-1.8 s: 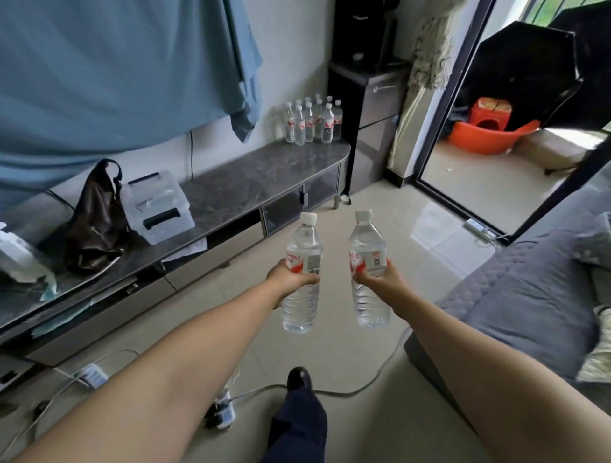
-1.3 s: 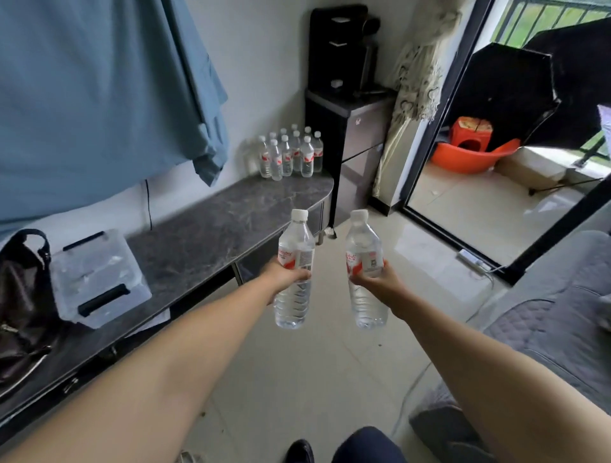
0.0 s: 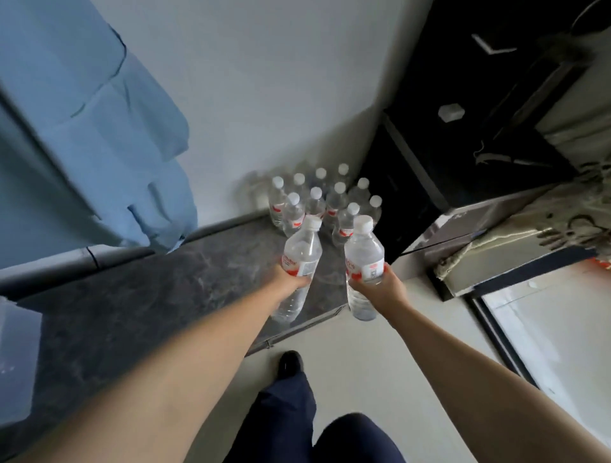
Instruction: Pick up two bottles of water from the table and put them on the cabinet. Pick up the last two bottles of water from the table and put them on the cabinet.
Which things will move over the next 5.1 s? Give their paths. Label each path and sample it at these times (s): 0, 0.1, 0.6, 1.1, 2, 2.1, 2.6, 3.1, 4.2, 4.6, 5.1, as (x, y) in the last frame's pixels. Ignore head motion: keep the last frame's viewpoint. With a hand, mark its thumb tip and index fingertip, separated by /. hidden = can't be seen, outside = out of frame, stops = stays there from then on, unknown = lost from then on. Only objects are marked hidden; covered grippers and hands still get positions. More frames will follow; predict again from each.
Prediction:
clear water bottle with red label: (298, 267) (298, 257) (303, 237) (300, 237) (302, 233) (302, 233) (302, 233) hidden hidden hidden hidden
clear water bottle with red label: (364, 267) (357, 255) (327, 230) (327, 234) (325, 225) (325, 225) (325, 225) hidden hidden hidden hidden
left hand: (314, 281)/(296, 266) (314, 270)/(295, 257) (314, 244)/(299, 236) (313, 243)/(295, 233) (280, 238)/(255, 228) (264, 247)/(240, 238) outside unknown
right hand: (347, 277)/(362, 270) (341, 266)/(354, 260) (314, 240)/(328, 230) (314, 245)/(329, 234) (314, 235)/(313, 218) (300, 240)/(297, 225) outside/(169, 440) outside unknown

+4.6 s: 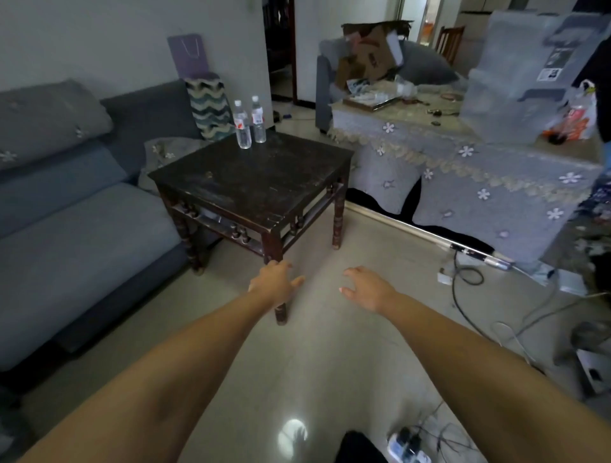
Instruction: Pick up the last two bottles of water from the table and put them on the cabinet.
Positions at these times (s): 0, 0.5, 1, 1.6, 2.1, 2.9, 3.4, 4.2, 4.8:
clear water bottle with red label: (242, 125) (242, 125) (242, 125) (242, 125) (241, 127) (252, 133) (272, 137) (373, 147) (460, 242)
clear water bottle with red label: (258, 120) (258, 120) (258, 120) (258, 120) (258, 122) (267, 128) (299, 128) (407, 148) (487, 278)
left hand: (303, 277)/(290, 266) (323, 191)/(310, 191) (305, 157)/(294, 160) (270, 129)/(260, 134) (255, 131)/(233, 132) (263, 137)/(249, 135) (281, 140)/(268, 141) (377, 157)/(376, 153) (452, 257)/(463, 256)
right hand: (341, 288)/(345, 274) (355, 194)/(355, 189) (329, 155)/(329, 153) (287, 127)/(285, 126) (259, 130)/(258, 121) (266, 135)/(266, 130) (296, 136)/(300, 132) (395, 156)/(406, 157) (460, 273)/(484, 289)

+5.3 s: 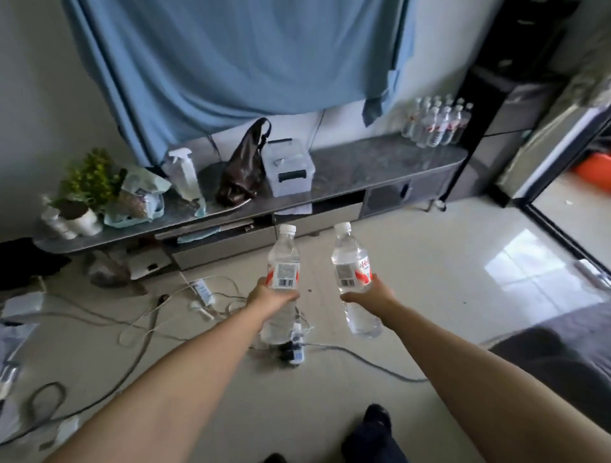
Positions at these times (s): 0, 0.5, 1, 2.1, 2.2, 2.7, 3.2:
clear water bottle with red label: (282, 284) (428, 246) (495, 200) (527, 102) (521, 101) (482, 95) (454, 121)
clear water bottle with red label: (354, 280) (496, 251) (549, 211) (560, 104) (554, 100) (498, 94) (463, 121)
left hand: (299, 291)/(282, 281) (431, 258)/(405, 249) (495, 219)/(471, 211) (523, 122)/(512, 122) (519, 120)/(507, 121) (483, 113)/(468, 115) (455, 136)/(444, 133)
right hand: (339, 298)/(353, 281) (471, 269)/(472, 259) (522, 230)/(525, 224) (544, 121)/(543, 121) (538, 117)/(538, 118) (488, 112)/(489, 112) (453, 137)/(458, 134)

